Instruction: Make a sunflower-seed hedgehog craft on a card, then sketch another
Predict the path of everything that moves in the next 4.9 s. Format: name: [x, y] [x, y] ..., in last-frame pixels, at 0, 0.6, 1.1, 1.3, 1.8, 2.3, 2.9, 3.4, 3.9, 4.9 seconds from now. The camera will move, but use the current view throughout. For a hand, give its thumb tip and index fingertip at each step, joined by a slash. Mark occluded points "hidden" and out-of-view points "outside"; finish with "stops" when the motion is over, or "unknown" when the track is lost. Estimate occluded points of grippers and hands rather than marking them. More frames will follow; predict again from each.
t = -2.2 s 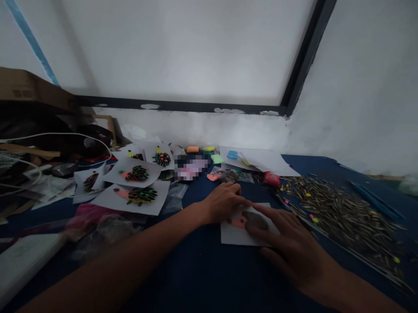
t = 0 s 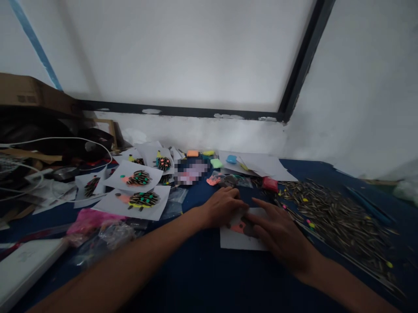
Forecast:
right hand: [255, 225]/[244, 217] [256, 225]/[244, 214] [262, 226]/[251, 216] [263, 229]/[252, 220] [267, 230]/[255, 222] [271, 232]/[258, 221] [271, 236]/[259, 223] [277, 246]/[263, 229] [275, 251]/[260, 236] [269, 256]/[251, 234]

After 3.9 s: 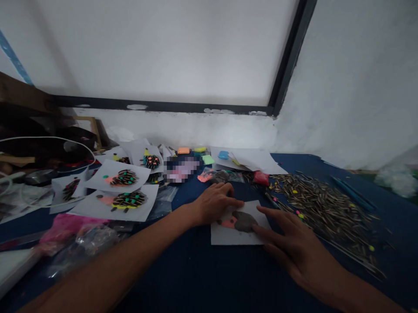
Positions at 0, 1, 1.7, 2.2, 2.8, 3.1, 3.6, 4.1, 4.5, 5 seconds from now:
right hand: [265, 243]/[251, 229] [259, 249]/[241, 228] [253, 234]/[238, 218] [252, 233]/[239, 216] [256, 244]/[240, 227] [255, 248]/[239, 230] [260, 246]/[247, 228] [260, 247]/[246, 233] [262, 250]/[247, 235] [258, 252]/[243, 229]

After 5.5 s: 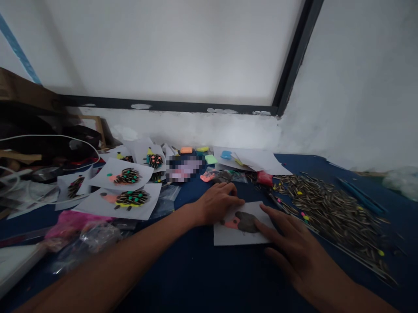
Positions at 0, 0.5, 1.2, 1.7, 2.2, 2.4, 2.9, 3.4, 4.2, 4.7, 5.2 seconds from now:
left hand: [234, 205]/[244, 204] [235, 205]/[245, 204] [234, 203]/[245, 204] [238, 203]/[238, 201] [235, 204]/[237, 202] [241, 201]/[243, 206] [244, 198]/[242, 204] [245, 200]/[250, 198] [251, 252]/[257, 213] [251, 251]/[258, 210] [251, 251]/[256, 216]
right hand: [265, 247]/[251, 221] [263, 243]/[248, 220] [260, 232]/[246, 216] [267, 216]/[254, 203] [262, 206]/[251, 204] [265, 200]/[258, 198] [258, 207]/[257, 202] [266, 215]/[261, 218] [260, 229]/[248, 218] [258, 231]/[246, 215] [256, 237]/[240, 221]

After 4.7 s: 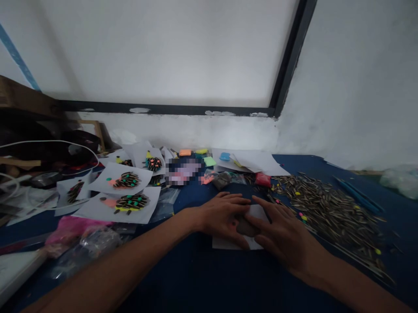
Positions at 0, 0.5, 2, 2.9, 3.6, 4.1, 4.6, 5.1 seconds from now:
right hand: [257, 232]/[245, 216] [254, 238]/[238, 223] [258, 240]/[241, 229] [259, 235]/[246, 223] [259, 233]/[248, 218] [264, 235]/[251, 217] [263, 237]/[251, 222] [266, 243]/[247, 233]

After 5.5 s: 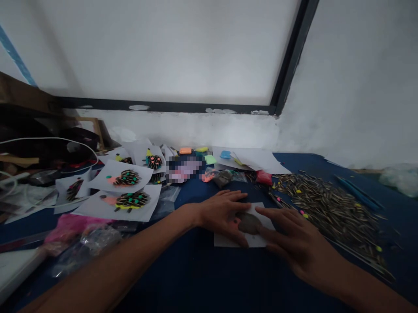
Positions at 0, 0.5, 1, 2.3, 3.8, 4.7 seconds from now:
right hand: [269, 240]/[255, 232] [268, 236]/[254, 224] [266, 235]/[252, 215] [262, 229]/[251, 213] [270, 244]/[253, 222] [260, 248]/[241, 225]

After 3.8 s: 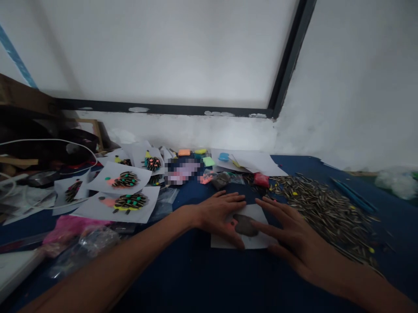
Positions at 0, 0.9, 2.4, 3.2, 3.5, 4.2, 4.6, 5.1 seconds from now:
left hand: [244, 248]/[249, 203] [244, 250]/[252, 203] [231, 206]/[233, 205] [234, 207]/[236, 207] [233, 204]/[236, 206] stops
right hand: [266, 245]/[249, 224] [255, 250]/[238, 227] [285, 187]/[285, 195] [281, 198]/[274, 199] [276, 195]/[276, 200] [253, 211]/[247, 212] [252, 213]/[243, 217] [252, 207]/[243, 211]

